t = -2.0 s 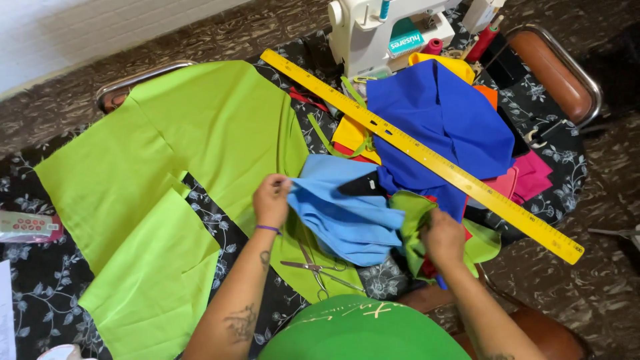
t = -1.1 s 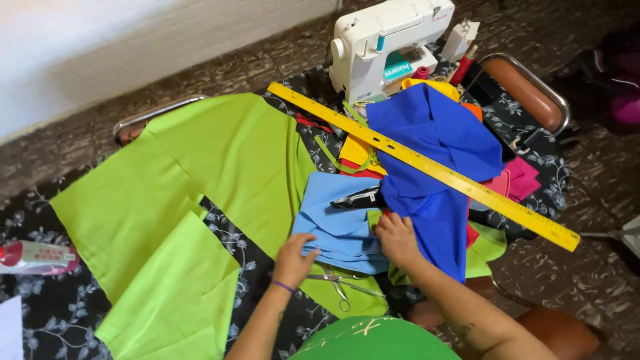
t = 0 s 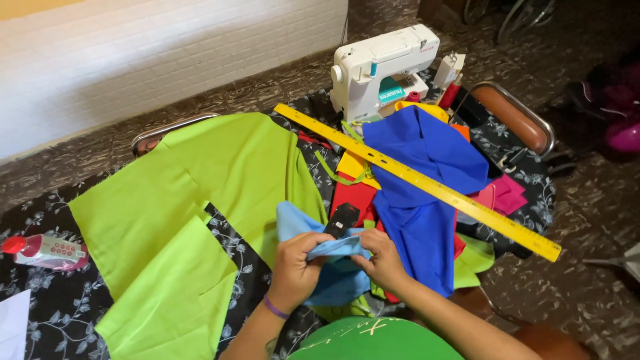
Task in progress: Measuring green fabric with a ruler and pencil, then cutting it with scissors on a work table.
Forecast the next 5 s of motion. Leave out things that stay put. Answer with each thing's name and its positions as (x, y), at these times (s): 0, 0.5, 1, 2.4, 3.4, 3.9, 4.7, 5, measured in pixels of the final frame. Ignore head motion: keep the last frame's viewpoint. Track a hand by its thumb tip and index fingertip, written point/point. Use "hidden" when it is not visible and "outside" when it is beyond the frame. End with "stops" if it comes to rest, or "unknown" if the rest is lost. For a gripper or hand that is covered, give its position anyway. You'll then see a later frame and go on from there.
light blue fabric: (328, 255) (355, 251) (276, 230) (329, 267) (284, 311) (282, 310) stops
long yellow ruler: (412, 178) (412, 178) (412, 178) (347, 215) (327, 267) (325, 269) (330, 263) (335, 261)
black plastic scissors package: (342, 220) (350, 210) hidden hidden (333, 219) stops
left hand: (328, 248)/(337, 244) (375, 241)/(377, 240) (147, 205)/(135, 201) (251, 302)/(253, 316) outside outside outside outside
right hand: (347, 256)/(346, 242) (354, 252)/(334, 224) (393, 205)/(393, 205) (434, 221)/(436, 224) (337, 272)/(341, 269) (334, 270)/(344, 268) (334, 271)/(339, 271) (332, 270)/(338, 271)

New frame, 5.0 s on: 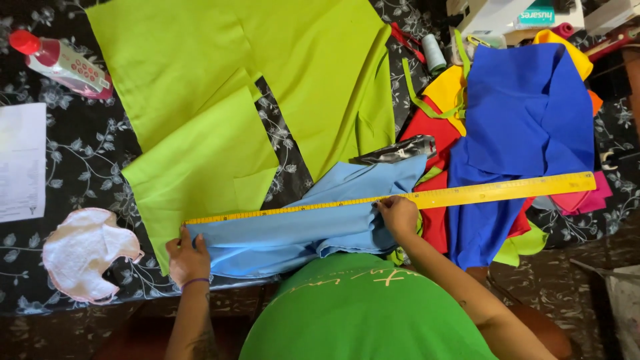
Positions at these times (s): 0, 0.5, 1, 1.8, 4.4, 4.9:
light blue fabric: (310, 222) (337, 209) (381, 211) (563, 231) hidden hidden
long yellow ruler: (395, 202) (411, 203) (411, 203) (378, 171) (487, 122) (487, 122)
large lime green fabric: (248, 100) (248, 100) (248, 100) (248, 100) (273, 134) (270, 131)
left hand: (200, 237)/(183, 227) (298, 269)/(277, 257) (394, 236)/(387, 231) (331, 185)/(337, 165) (303, 252)/(271, 217) (302, 252)/(271, 221)
right hand: (377, 205)/(382, 207) (372, 237)/(375, 237) (372, 242)/(354, 222) (563, 206)/(555, 187) unknown

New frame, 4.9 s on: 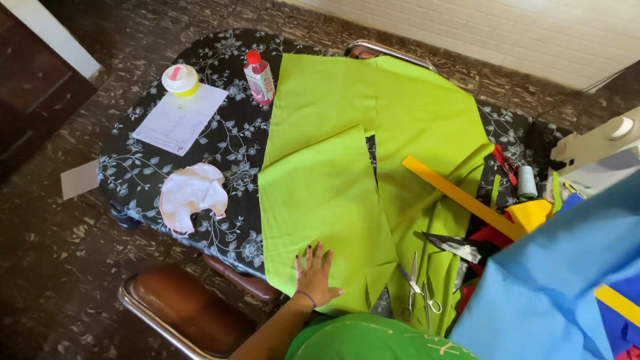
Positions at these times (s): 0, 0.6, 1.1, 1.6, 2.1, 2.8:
light blue fabric: hidden (532, 280) (521, 299) (445, 280) (487, 187) (512, 266)
large lime green fabric: (365, 180) (367, 180) (377, 170) stops
left hand: (341, 290)/(329, 250) (324, 279)/(316, 258) (423, 307)/(416, 246) (436, 237)/(435, 224) (545, 103)/(539, 95) (460, 194)/(441, 186)

